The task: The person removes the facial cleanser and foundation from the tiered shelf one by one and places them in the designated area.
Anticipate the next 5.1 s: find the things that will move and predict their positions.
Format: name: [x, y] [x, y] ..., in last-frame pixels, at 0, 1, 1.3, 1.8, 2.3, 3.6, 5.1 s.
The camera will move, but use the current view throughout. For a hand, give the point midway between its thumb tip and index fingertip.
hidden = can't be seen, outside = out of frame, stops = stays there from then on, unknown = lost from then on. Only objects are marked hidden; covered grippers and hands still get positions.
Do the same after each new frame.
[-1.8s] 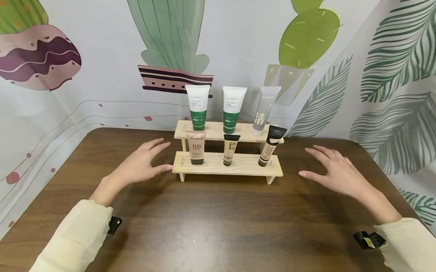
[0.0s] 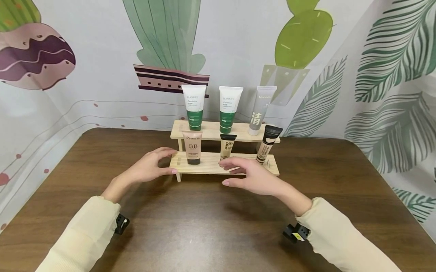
pink BB cream tube: [193, 148] [193, 148] [193, 147] [193, 148] [193, 152] [279, 171] [296, 153]
right hand: [221, 174] [197, 154] [196, 153] [195, 152] [195, 158] [280, 179] [303, 156]

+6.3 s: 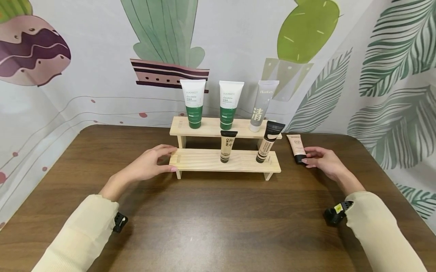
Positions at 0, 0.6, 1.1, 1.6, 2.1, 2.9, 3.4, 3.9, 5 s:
small beige foundation tube: [227, 147] [227, 147] [227, 147] [227, 147] [227, 147] [227, 147] [227, 146] [227, 147] [239, 157]
right hand: [305, 155] [306, 154] [311, 155] [296, 160] [270, 169] [234, 161] [227, 155] [226, 155] [238, 165]

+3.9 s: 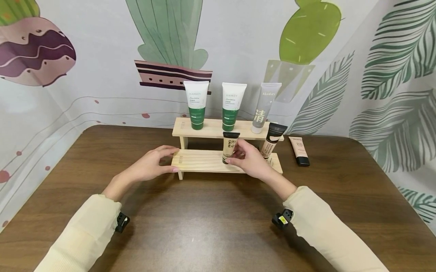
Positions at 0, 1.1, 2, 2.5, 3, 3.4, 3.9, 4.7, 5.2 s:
small beige foundation tube: [229, 148] [241, 158] [292, 162] [311, 158] [321, 156] [324, 153] [321, 153] [316, 153] [318, 154]
right hand: [228, 156] [240, 166] [288, 171] [309, 165] [321, 165] [325, 161] [322, 159] stops

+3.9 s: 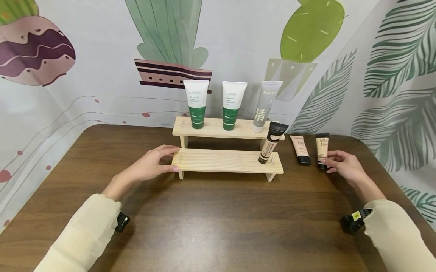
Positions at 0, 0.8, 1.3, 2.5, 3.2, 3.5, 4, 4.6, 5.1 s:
right hand: [324, 158] [325, 156] [324, 156] [326, 158] [326, 157] [327, 157] [333, 156] [304, 156] [275, 159]

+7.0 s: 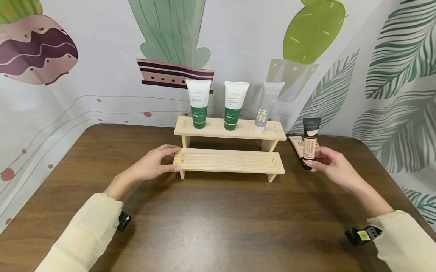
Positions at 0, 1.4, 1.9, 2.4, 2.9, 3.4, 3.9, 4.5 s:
black and beige foundation tube: [310, 144] [343, 152] [341, 153] [339, 155] [336, 157] [335, 156] [331, 151] [330, 150]
right hand: [308, 160] [346, 162] unknown

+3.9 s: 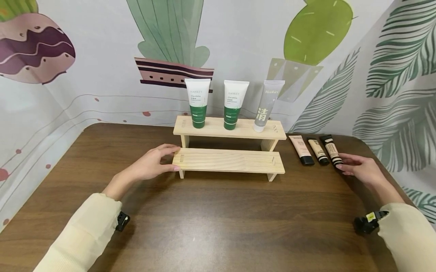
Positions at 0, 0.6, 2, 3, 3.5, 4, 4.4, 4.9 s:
right hand: [338, 161] [337, 158] [344, 158] [287, 147] [259, 148] [232, 148] [215, 135] [207, 123]

